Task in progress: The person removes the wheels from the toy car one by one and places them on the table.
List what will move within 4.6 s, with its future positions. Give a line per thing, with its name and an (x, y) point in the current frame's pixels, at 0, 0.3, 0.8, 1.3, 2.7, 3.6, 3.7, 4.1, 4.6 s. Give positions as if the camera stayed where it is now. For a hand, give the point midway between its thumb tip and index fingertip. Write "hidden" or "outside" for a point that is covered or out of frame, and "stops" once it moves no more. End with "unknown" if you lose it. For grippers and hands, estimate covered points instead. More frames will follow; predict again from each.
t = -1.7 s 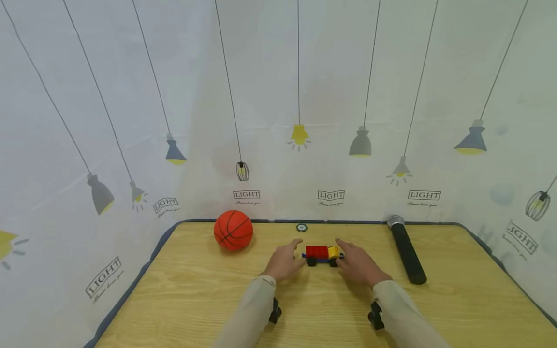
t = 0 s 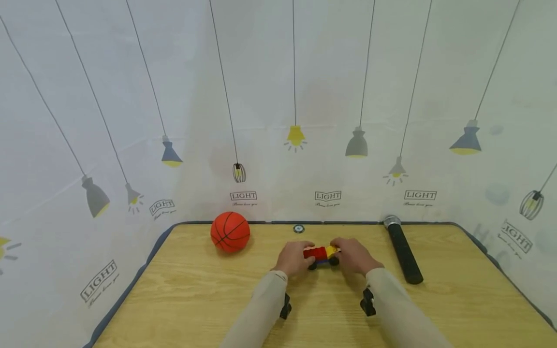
red, yellow and blue toy car: (321, 254) (323, 254) (321, 253) (318, 253) (319, 264) (301, 258) stops
black toy wheel: (334, 261) (335, 260) (334, 255) (324, 243) (326, 251) (328, 248) (328, 248) (326, 253) (327, 253)
black toy wheel: (312, 266) (314, 268) (316, 271) (318, 267) (325, 278) (304, 273) stops
left hand: (315, 248) (324, 250) (324, 245) (320, 238) (325, 247) (305, 241) stops
right hand: (331, 246) (330, 247) (325, 240) (327, 235) (320, 247) (327, 241) (326, 243) (327, 248) (327, 248)

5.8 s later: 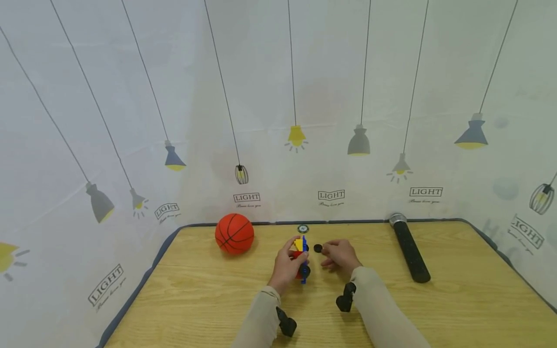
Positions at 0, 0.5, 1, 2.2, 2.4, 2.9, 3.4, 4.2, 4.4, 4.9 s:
black toy wheel: (305, 271) (310, 270) (311, 268) (315, 274) (316, 274) (316, 273) (319, 264) (326, 256) (326, 253) (330, 251)
right hand: (322, 242) (322, 242) (315, 258) (312, 271) (311, 271) (311, 272) (313, 259) (325, 248) (327, 247) (332, 244)

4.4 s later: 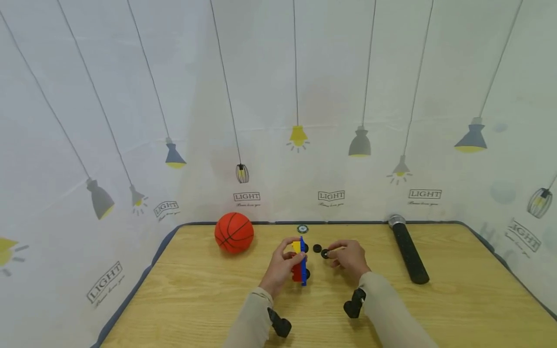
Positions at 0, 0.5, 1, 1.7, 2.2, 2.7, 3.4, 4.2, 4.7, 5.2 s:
red, yellow and blue toy car: (299, 261) (302, 262) (300, 261) (301, 261) (302, 262) (303, 262) (307, 263) (310, 266) (313, 269) (319, 264)
black toy wheel: (306, 248) (308, 248) (306, 248) (307, 248) (308, 249) (309, 249) (313, 249) (319, 251) hidden hidden
black toy wheel: (308, 274) (309, 274) (308, 274) (309, 274) (310, 275) (311, 275) (315, 276) (320, 280) (323, 283) (330, 273)
left hand: (301, 240) (303, 240) (302, 240) (302, 240) (303, 241) (303, 240) (308, 241) (312, 245) stops
right hand: (326, 247) (332, 244) (337, 242) (336, 236) (338, 236) (337, 237) (323, 243) (320, 248) stops

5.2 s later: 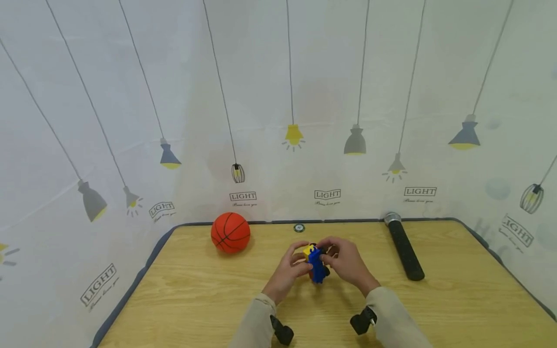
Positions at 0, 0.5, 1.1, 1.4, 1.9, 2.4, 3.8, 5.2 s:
red, yellow and blue toy car: (316, 263) (311, 259) (312, 251) (311, 249) (313, 251) (315, 253) (310, 259) (305, 259)
black toy wheel: hidden hidden (316, 260) (316, 260) (318, 263) (321, 265) (333, 269) (337, 250)
black toy wheel: (326, 272) (322, 254) (317, 234) (315, 232) (318, 235) (320, 237) (314, 242) (308, 240)
left hand: (310, 247) (306, 239) (309, 238) (309, 239) (311, 241) (312, 243) (310, 245) (299, 240)
right hand: (317, 248) (312, 248) (314, 259) (315, 255) (315, 257) (314, 259) (317, 267) (338, 245)

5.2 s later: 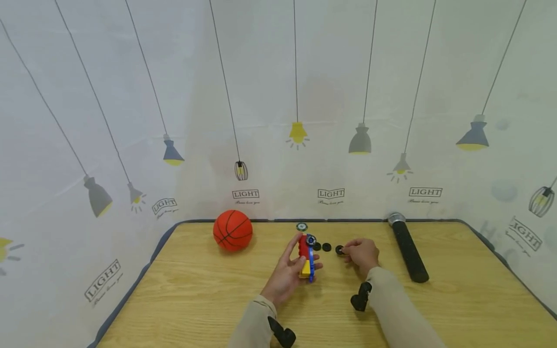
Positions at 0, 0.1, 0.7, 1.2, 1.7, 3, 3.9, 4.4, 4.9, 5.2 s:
red, yellow and blue toy car: (307, 258) (307, 258) (308, 261) (307, 260) (310, 262) (323, 270) (324, 277) (321, 282) (310, 273) (311, 270)
black toy wheel: (311, 240) (311, 240) (312, 244) (311, 243) (315, 245) (328, 254) (328, 260) (326, 264) (330, 256) (333, 251)
left hand: (302, 239) (302, 240) (304, 242) (303, 241) (305, 243) (318, 252) (324, 256) (321, 260) (311, 253) (309, 251)
right hand: (341, 244) (341, 244) (342, 244) (342, 244) (340, 240) (326, 250) (323, 255) (320, 260) (323, 251) (330, 245)

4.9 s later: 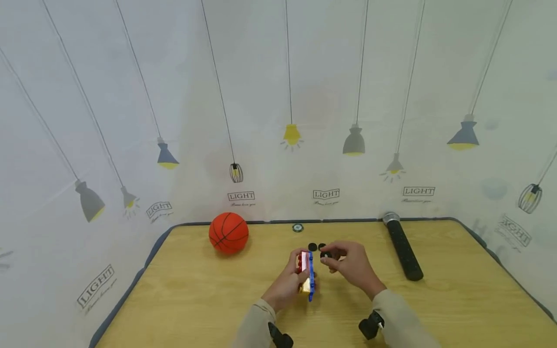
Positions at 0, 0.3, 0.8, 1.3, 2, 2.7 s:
black toy wheel: (326, 256) (329, 252) (338, 248) stops
left hand: (307, 254) (305, 252) (308, 259) (312, 262) (313, 266) (315, 267)
right hand: (319, 252) (326, 245) (336, 242) (342, 244) (347, 238) (350, 238)

